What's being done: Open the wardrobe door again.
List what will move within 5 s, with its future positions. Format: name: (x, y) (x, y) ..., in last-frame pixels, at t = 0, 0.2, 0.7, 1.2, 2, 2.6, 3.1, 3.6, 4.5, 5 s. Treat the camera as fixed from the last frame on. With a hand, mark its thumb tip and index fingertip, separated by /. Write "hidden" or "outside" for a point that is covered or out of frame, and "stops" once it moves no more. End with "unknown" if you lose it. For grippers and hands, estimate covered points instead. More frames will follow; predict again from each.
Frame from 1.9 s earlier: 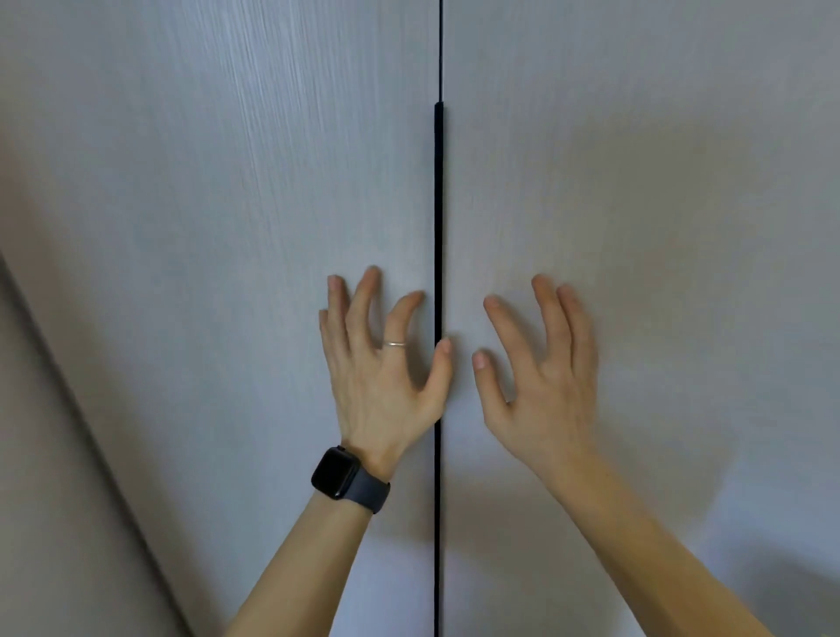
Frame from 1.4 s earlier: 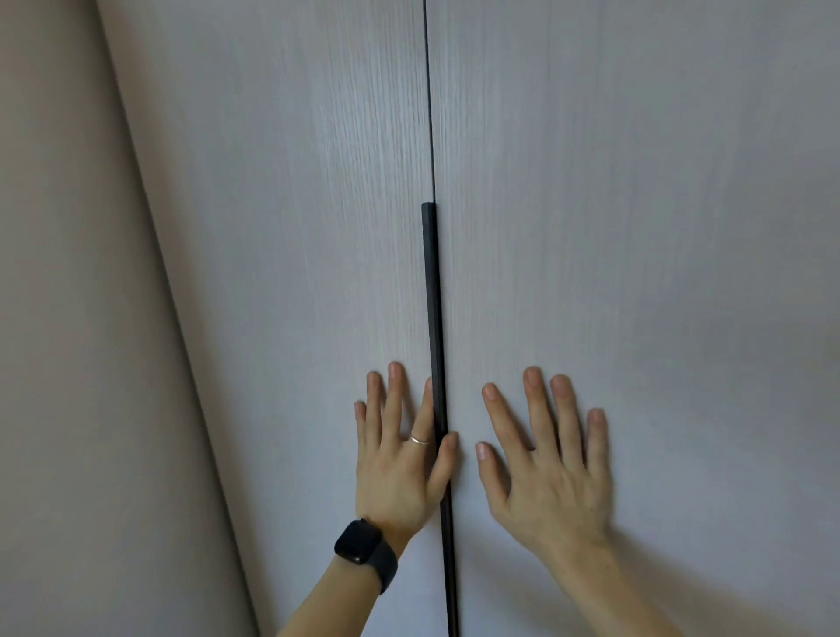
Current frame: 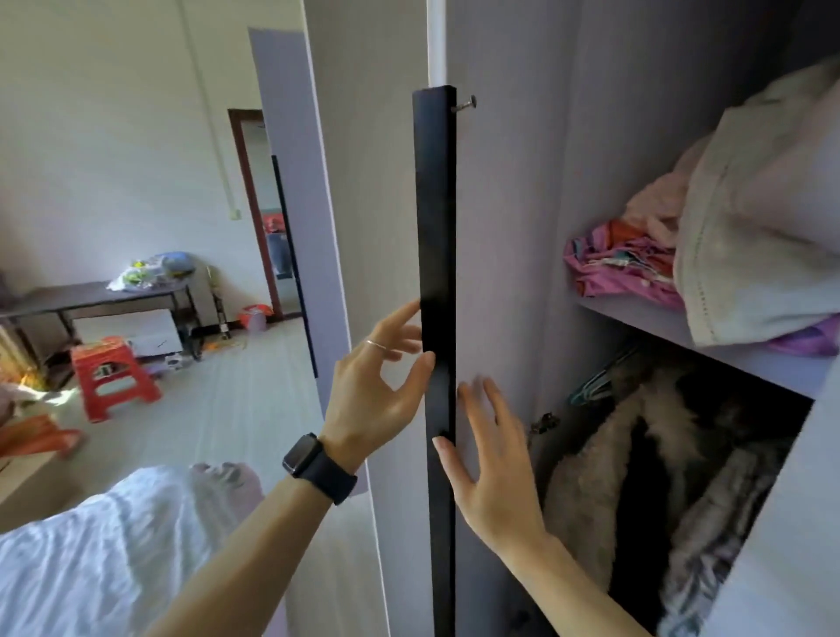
wardrobe door with long black handle: (499, 341) (485, 324) (462, 314) (551, 243) stops
plain wardrobe door without handle: (790, 552) (790, 552) (790, 552) (790, 552) outside outside outside hidden hidden hidden
left hand: (429, 351)/(416, 297) (413, 304)/(376, 249) (382, 299)/(344, 244) (508, 387)/(518, 353) outside (830, 437)/(808, 401) (745, 543)/(825, 558) outside unknown
right hand: (434, 436)/(463, 377) (395, 433)/(431, 364) (367, 413)/(403, 351) (602, 475)/(614, 429) outside outside outside outside unknown

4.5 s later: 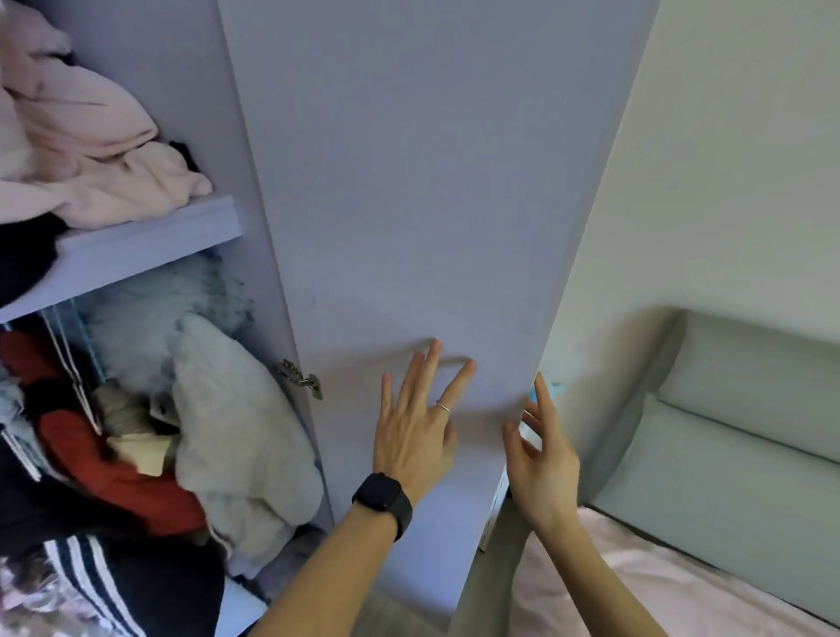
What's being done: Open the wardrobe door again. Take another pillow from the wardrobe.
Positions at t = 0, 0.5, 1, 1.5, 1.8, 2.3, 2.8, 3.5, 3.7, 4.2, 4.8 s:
plain wardrobe door without handle: (420, 263) (400, 287) stops
pale pink pillow with bow patch: (10, 131) (10, 131) (10, 131) (10, 131) outside outside outside outside outside outside outside
left hand: (443, 427)/(463, 357) (195, 528)/(192, 479) outside unknown
right hand: (508, 421)/(535, 373) (283, 480)/(268, 465) outside outside outside outside outside outside outside/(17, 66) outside/(13, 95) outside/(49, 459)

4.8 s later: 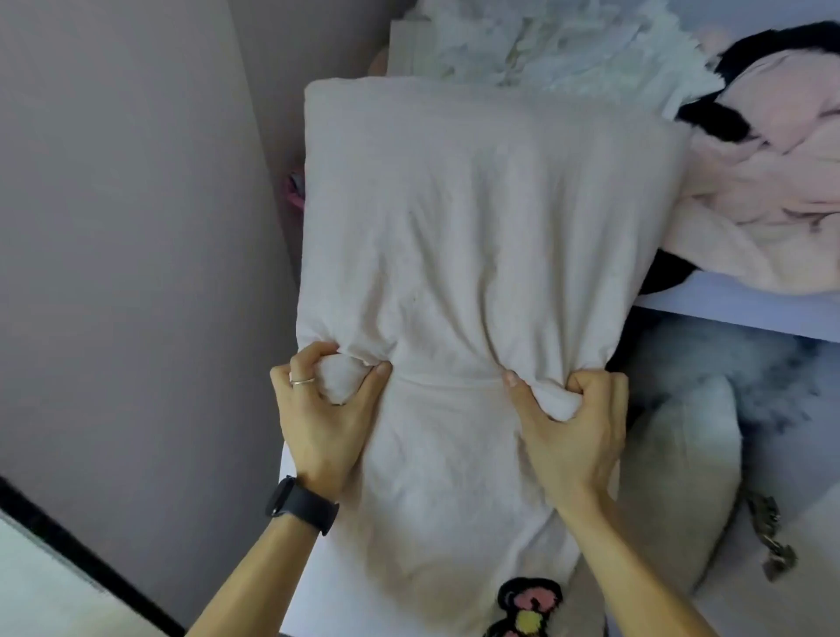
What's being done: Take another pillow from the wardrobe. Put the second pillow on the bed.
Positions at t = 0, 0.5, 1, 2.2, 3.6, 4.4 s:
pale pink pillow with bow patch: (459, 368) (378, 500) outside hidden hidden hidden
left hand: (392, 373)/(340, 345) (321, 562)/(260, 553) outside unknown
right hand: (513, 379)/(562, 399) (438, 530)/(482, 528) outside unknown

